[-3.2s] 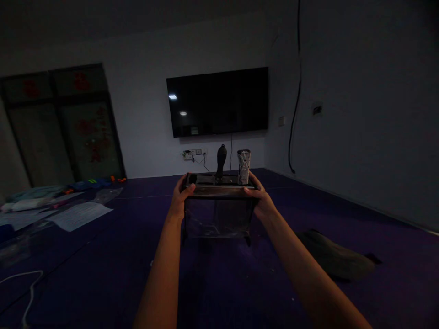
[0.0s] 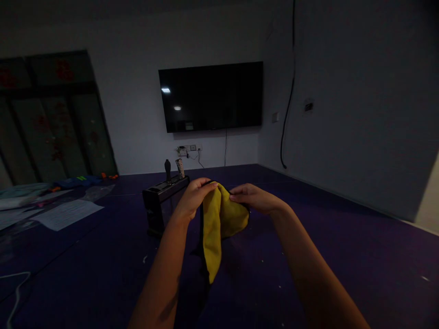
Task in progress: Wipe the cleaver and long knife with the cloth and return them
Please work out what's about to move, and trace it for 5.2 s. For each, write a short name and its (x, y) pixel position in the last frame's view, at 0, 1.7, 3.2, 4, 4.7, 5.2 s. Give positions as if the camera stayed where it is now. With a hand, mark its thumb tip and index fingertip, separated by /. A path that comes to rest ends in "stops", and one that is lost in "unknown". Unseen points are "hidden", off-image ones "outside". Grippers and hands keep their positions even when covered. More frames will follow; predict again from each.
yellow and gray cloth: (221, 223) (254, 251) (243, 249) (238, 257) (231, 262) (237, 268)
steel cleaver with marbled handle: (180, 169) (176, 149) (216, 227) (215, 225) stops
left hand: (220, 184)/(217, 188) (173, 117)/(172, 119) (234, 254)/(233, 259) (231, 254)/(228, 265) (233, 256)/(229, 264) (230, 250)/(228, 266)
right hand: (229, 201)/(224, 202) (238, 236)/(233, 229) (231, 229)/(231, 215) (229, 236)/(221, 227) (236, 241)/(218, 227) (232, 251)/(214, 245)

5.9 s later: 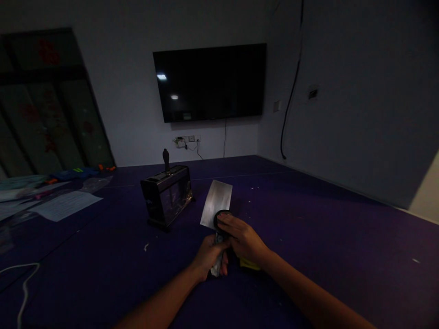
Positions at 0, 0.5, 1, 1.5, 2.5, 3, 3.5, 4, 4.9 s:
yellow and gray cloth: (244, 256) (244, 242) (243, 238) (237, 237) (251, 229) (245, 237) (246, 240) (253, 232) (250, 236)
steel cleaver with marbled handle: (216, 212) (223, 217) (223, 217) (215, 212) (227, 219) (226, 218) (225, 213) (233, 223) (230, 214)
left hand: (231, 240)/(228, 254) (236, 248)/(231, 251) (235, 249)/(231, 253) (230, 242)/(227, 251) (237, 254)/(233, 256) (237, 251)/(231, 254) (233, 248)/(228, 265) (242, 259)/(232, 264) (238, 252)/(231, 261)
right hand: (233, 236)/(216, 227) (242, 220)/(229, 205) (246, 223)/(228, 205) (233, 235)/(214, 224) (256, 214)/(240, 196) (245, 221)/(226, 211) (227, 240)/(211, 233) (255, 216)/(238, 199) (236, 236)/(216, 224)

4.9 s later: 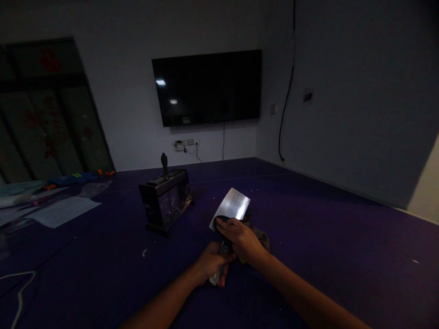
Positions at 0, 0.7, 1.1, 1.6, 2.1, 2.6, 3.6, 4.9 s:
yellow and gray cloth: (250, 239) (248, 240) (245, 245) (251, 240) (260, 231) (256, 230) (255, 241) (253, 239)
steel cleaver with marbled handle: (228, 218) (233, 227) (234, 219) (237, 216) (237, 229) (230, 226) (233, 216) (230, 216)
left hand: (237, 256)/(230, 266) (240, 262)/(233, 264) (240, 260)/(232, 266) (240, 261)/(232, 268) (243, 268)/(233, 266) (240, 262)/(232, 268) (239, 258)/(229, 272) (237, 258)/(229, 271)
right hand: (235, 240)/(215, 228) (246, 227)/(226, 212) (239, 234)/(218, 222) (236, 238)/(215, 227) (260, 215)/(244, 196) (256, 218)/(241, 201) (232, 241)/(213, 232) (230, 243)/(210, 233)

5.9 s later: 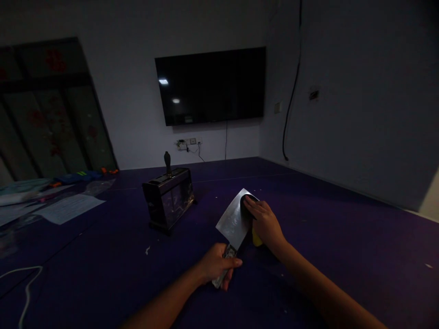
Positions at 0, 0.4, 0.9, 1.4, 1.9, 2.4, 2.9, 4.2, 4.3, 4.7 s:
yellow and gray cloth: (257, 232) (257, 237) (250, 239) (256, 228) (256, 239) (253, 235) (251, 234) (252, 233) (250, 230) (251, 235)
steel cleaver with marbled handle: (234, 227) (227, 216) (229, 221) (230, 223) (216, 215) (218, 211) (225, 212) (220, 214) stops
left hand: (244, 263)/(234, 268) (238, 251)/(232, 261) (239, 256)/(233, 259) (241, 260)/(235, 261) (232, 244)/(228, 258) (224, 236)/(230, 241) (220, 236)/(211, 235) (223, 233)/(216, 250) (222, 232)/(215, 250) (224, 234)/(219, 249)
right hand: (258, 219)/(240, 203) (237, 238)/(216, 231) (245, 231)/(223, 220) (261, 218)/(244, 201) (238, 241)/(215, 234) (253, 225)/(234, 209) (246, 219)/(239, 215) (245, 210)/(243, 206) (248, 213)/(242, 204) (250, 222)/(234, 210)

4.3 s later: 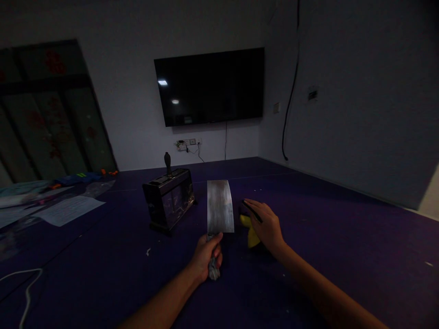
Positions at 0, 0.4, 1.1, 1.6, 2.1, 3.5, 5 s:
yellow and gray cloth: (251, 230) (252, 235) (253, 239) (263, 242) (252, 235) (253, 235) (257, 228)
steel cleaver with marbled handle: (219, 215) (223, 216) (221, 216) (214, 215) (225, 219) (226, 220) (234, 224)
left hand: (223, 232)/(216, 250) (225, 234)/(220, 249) (224, 239)/(220, 246) (218, 235)/(212, 248) (224, 242)/(216, 254) (225, 243)/(217, 253) (229, 249)/(221, 255)
right hand: (249, 213)/(242, 204) (251, 222)/(234, 210) (241, 227)/(229, 222) (236, 237)/(224, 234) (245, 221)/(234, 214) (250, 222)/(233, 213) (259, 216)/(241, 202)

